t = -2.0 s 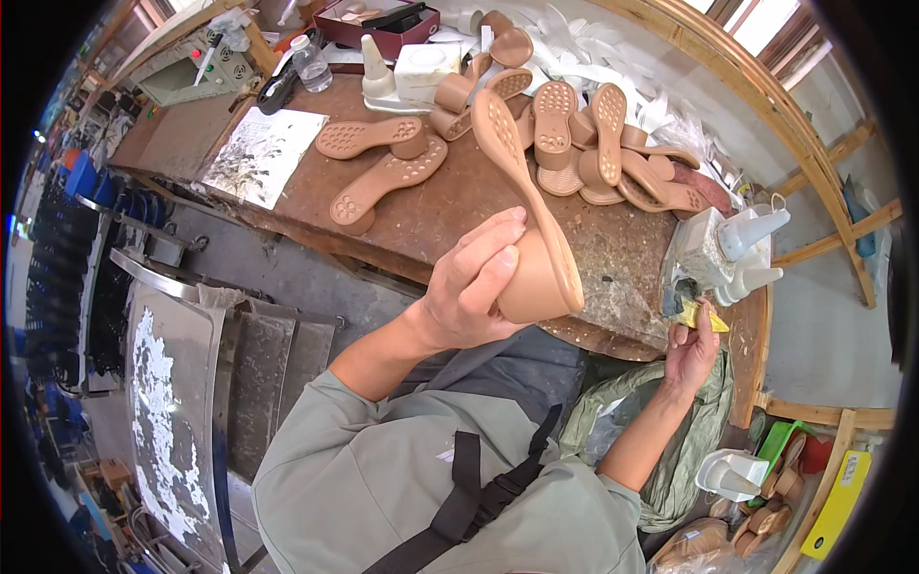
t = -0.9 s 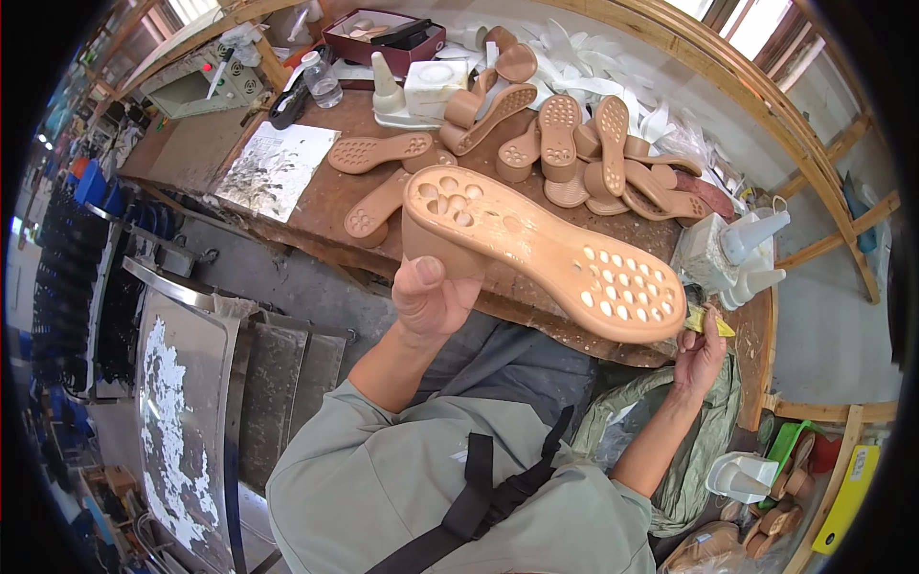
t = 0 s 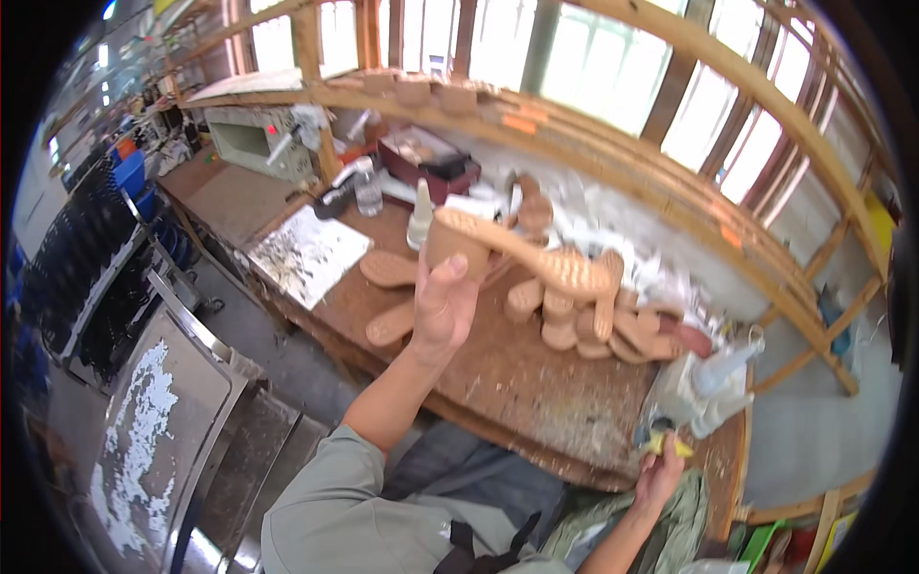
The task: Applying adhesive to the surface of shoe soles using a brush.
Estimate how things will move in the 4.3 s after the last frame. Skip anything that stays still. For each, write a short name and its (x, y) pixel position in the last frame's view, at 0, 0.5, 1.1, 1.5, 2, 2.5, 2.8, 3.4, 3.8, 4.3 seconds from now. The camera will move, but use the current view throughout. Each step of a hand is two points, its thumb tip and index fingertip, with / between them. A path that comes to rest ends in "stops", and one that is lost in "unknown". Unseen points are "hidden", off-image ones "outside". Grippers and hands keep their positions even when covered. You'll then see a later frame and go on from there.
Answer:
yellow-handled glue brush: (668, 443) (680, 441) (675, 442) (671, 438) (682, 431) (680, 423) (677, 421) (689, 441) (679, 446) (672, 446)
tan heeled shoe sole: (514, 251) (516, 105) stops
tan heeled shoe sole: (527, 296) (527, 296) (527, 296) (507, 302) (496, 332) (498, 345) (609, 385) (599, 404) (597, 429) (579, 449)
left hand: (460, 257)/(461, 217) (534, 129)/(490, 106) (534, 310)/(524, 278) (504, 305)/(500, 304) (487, 358)/(468, 334) (498, 337)/(466, 296) (580, 433)/(575, 350) (571, 458)/(565, 385) (552, 484)/(553, 404) (493, 436)/(548, 454)
right hand: (673, 436)/(667, 432) (689, 437)/(683, 430) (684, 437)/(678, 432) (683, 433)/(676, 427) (692, 428)/(690, 424) (678, 421)/(678, 419) (675, 421)/(676, 419) (689, 434)/(688, 438) (694, 442)/(693, 432) (686, 440)/(688, 430)

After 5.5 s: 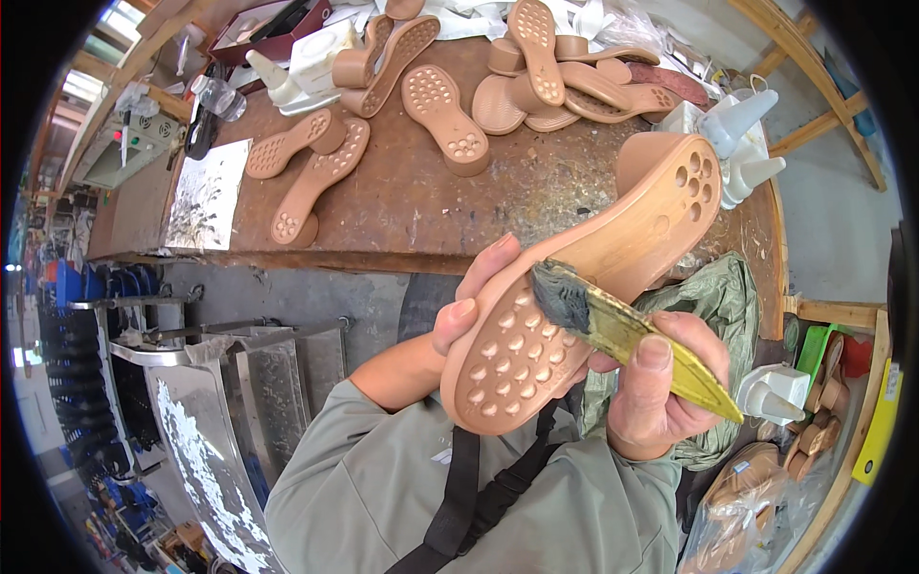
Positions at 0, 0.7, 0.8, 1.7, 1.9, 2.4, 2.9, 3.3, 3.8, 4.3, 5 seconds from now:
yellow-handled glue brush: (629, 336) (653, 301) (626, 321) (587, 401) (602, 375) (601, 410) (649, 239) (591, 243) (590, 318) (721, 227) (711, 209)
tan heeled shoe sole: (589, 273) (588, 275) (588, 270) (595, 316) (598, 317) (597, 323) (514, 264) (531, 279) (531, 268) (523, 284) (555, 252)
left hand: (459, 290)/(588, 260) (465, 236)/(592, 248) (469, 247)/(573, 231) (556, 407)/(549, 264) (574, 407)/(557, 259) (546, 417)/(573, 259) (412, 212)/(528, 168) (412, 221)/(541, 173) (417, 209)/(572, 180) (470, 223)/(548, 217) (534, 260)/(559, 257)
right hand: (635, 345)/(665, 315) (685, 295)/(681, 261) (667, 319)/(666, 282) (578, 411)/(598, 378) (593, 396)/(621, 357) (585, 425)/(585, 406) (659, 238)/(668, 204) (580, 239)/(594, 210) (582, 318)/(599, 284) (724, 217)/(721, 208) (707, 204)/(708, 203)

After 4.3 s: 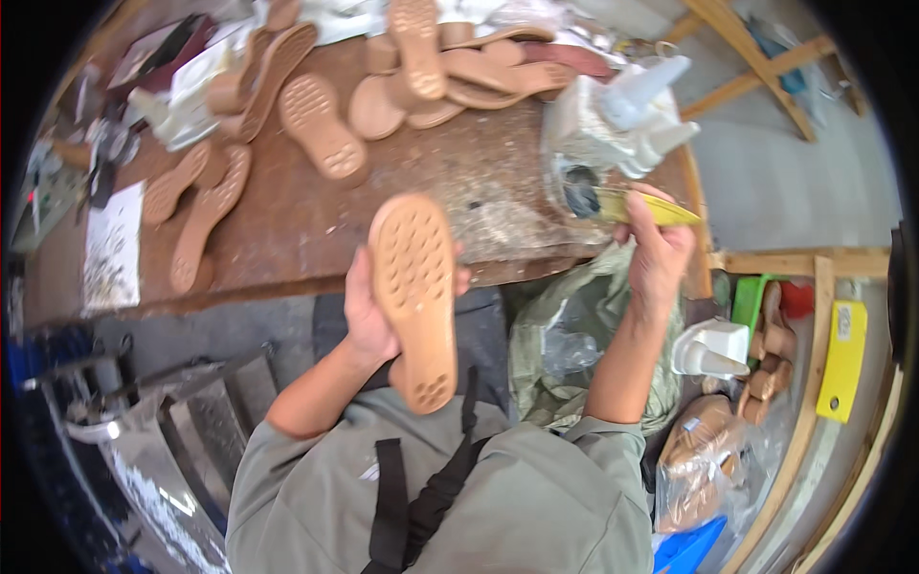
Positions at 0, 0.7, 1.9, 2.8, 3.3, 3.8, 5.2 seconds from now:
yellow-handled glue brush: (632, 207) (621, 186) (609, 239) (542, 400) (499, 437) (544, 347) (479, 436)
tan heeled shoe sole: (418, 298) (452, 254) (508, 284) (493, 282) (460, 275) (463, 296) (476, 303)
left hand: (352, 244)/(438, 223) (429, 268)/(459, 258) (442, 331)/(502, 311) (422, 333)/(487, 290) (388, 292)/(463, 247) (389, 312)/(473, 270) (416, 275)/(483, 286)
right hand: (634, 197)/(631, 187) (616, 181)/(618, 179) (626, 236)/(631, 208) (550, 405)/(571, 378) (503, 444)/(526, 422) (584, 332)/(582, 292) (475, 440)/(482, 418)

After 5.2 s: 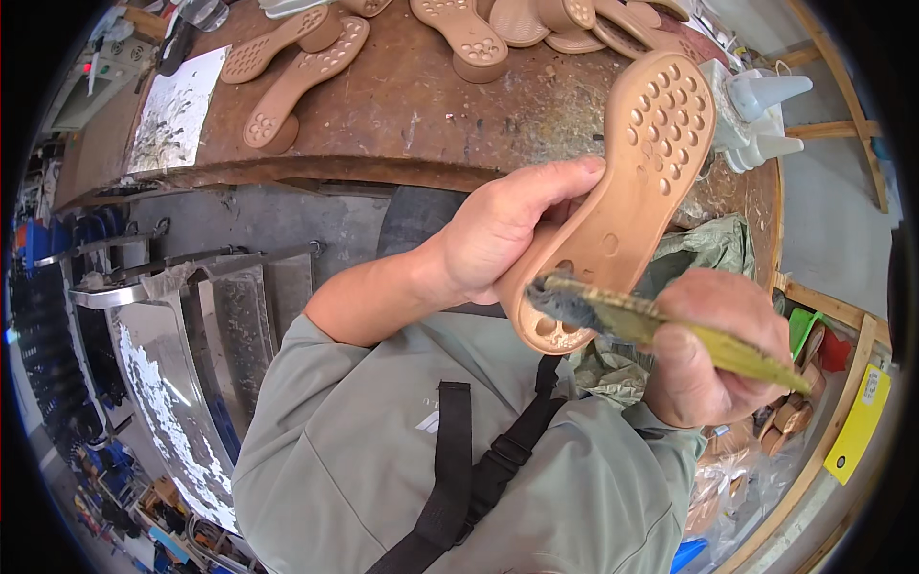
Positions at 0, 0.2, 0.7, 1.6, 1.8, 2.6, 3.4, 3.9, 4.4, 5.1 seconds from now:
yellow-handled glue brush: (661, 329) (640, 363) (675, 363) (730, 201) (727, 198) (712, 202) (706, 199) (713, 203) (715, 217) (709, 200)
tan heeled shoe sole: (625, 208) (618, 217) (616, 262) (525, 138) outside hidden hidden hidden hidden hidden
tan heeled shoe sole: (634, 16) (634, 16) (634, 16) (634, 16) (634, 16) (634, 16) (606, 11) outside stops
tan heeled shoe sole: (571, 42) (571, 42) (571, 42) (571, 42) (571, 42) (571, 42) (571, 42) (571, 42) (598, 11) (603, 40)
left hand: (584, 155)/(635, 194) (589, 174)/(633, 211) (605, 201)/(629, 246) (512, 202)/(484, 116) outside (555, 10)/outside (561, 6)/outside (579, 26)/outside (571, 12)/(549, 7) outside
right hand: (644, 338)/(680, 301) (620, 366)/(639, 343) (646, 373)/(643, 352) (736, 195)/(733, 184) (734, 192)/(728, 182) (720, 195)/(713, 188) (712, 191)/(707, 183) (718, 197)/(713, 188) (722, 209)/(716, 200) (714, 195)/(709, 188)

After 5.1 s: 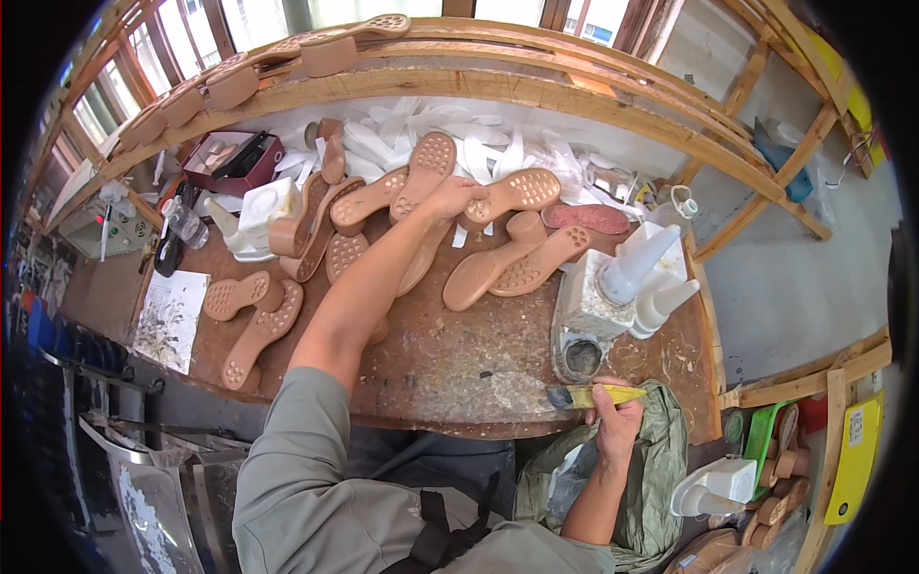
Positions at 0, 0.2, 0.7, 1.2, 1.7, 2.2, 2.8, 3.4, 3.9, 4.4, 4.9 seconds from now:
yellow-handled glue brush: (595, 395) (579, 389) (591, 396) (612, 400) (610, 355) (610, 350) (614, 360) (553, 434) (573, 438) (557, 460) (487, 489)
tan heeled shoe sole: (510, 195) (496, 193) (491, 218) stops
tan heeled shoe sole: (422, 258) (422, 258) (410, 255) (394, 320) (427, 387) (437, 342) (449, 384) hidden hidden hidden (419, 465)
left hand: (488, 195)/(490, 199) (472, 192)/(476, 194) (402, 280)/(400, 238) (398, 290)/(401, 273) (442, 429)/(468, 376) (434, 401)/(409, 299) (458, 435)/(408, 361) unknown
right hand: (598, 389)/(595, 382) (586, 382)/(583, 375) (595, 391)/(594, 381) (614, 392)/(612, 384) (610, 352)/(613, 346) (604, 350)/(608, 344) (613, 354)/(617, 351) (567, 429)/(576, 410) (593, 430)/(599, 410) (572, 458)/(585, 438) (493, 494)/(513, 471)

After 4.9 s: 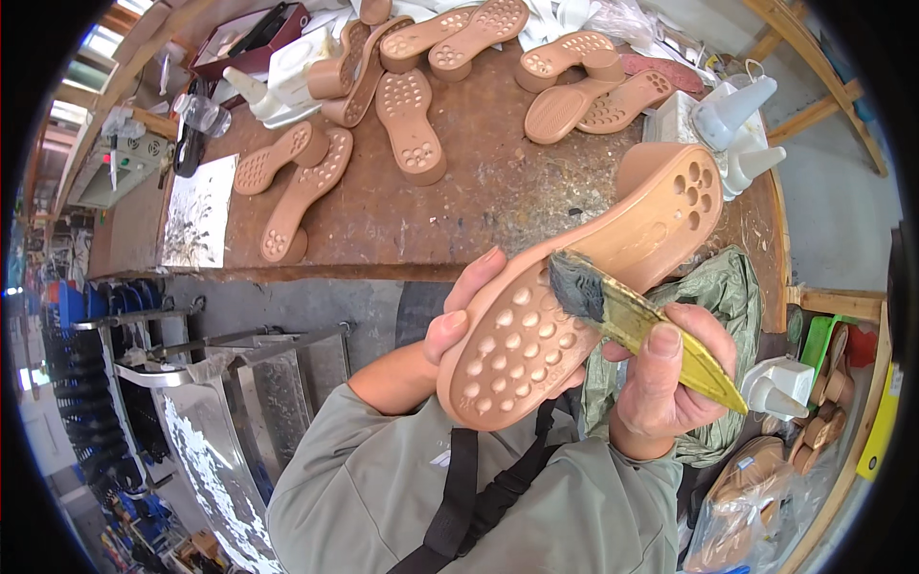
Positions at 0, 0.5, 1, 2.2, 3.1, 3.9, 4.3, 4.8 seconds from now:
yellow-handled glue brush: (642, 327) (601, 347) (568, 396) (591, 398) (652, 353) (591, 275) (592, 325) (723, 245)
tan heeled shoe sole: (582, 280) (582, 275) (577, 289) (589, 322) (571, 307) (535, 273) (535, 266) (513, 268)
left hand: (431, 289)/(582, 283) (460, 275)/(555, 229) (482, 284)/(550, 226) (558, 409)/(541, 259) (539, 382)/(573, 220) (416, 200)/(569, 167) (416, 197)/(577, 165) (445, 207)/(527, 186)
right hand: (652, 333)/(673, 301) (599, 354)/(626, 326) (567, 397)/(590, 371) (584, 404)/(608, 366) (663, 361)/(671, 330) (578, 273)/(598, 240) (580, 330)/(602, 294) (724, 237)/(723, 222)

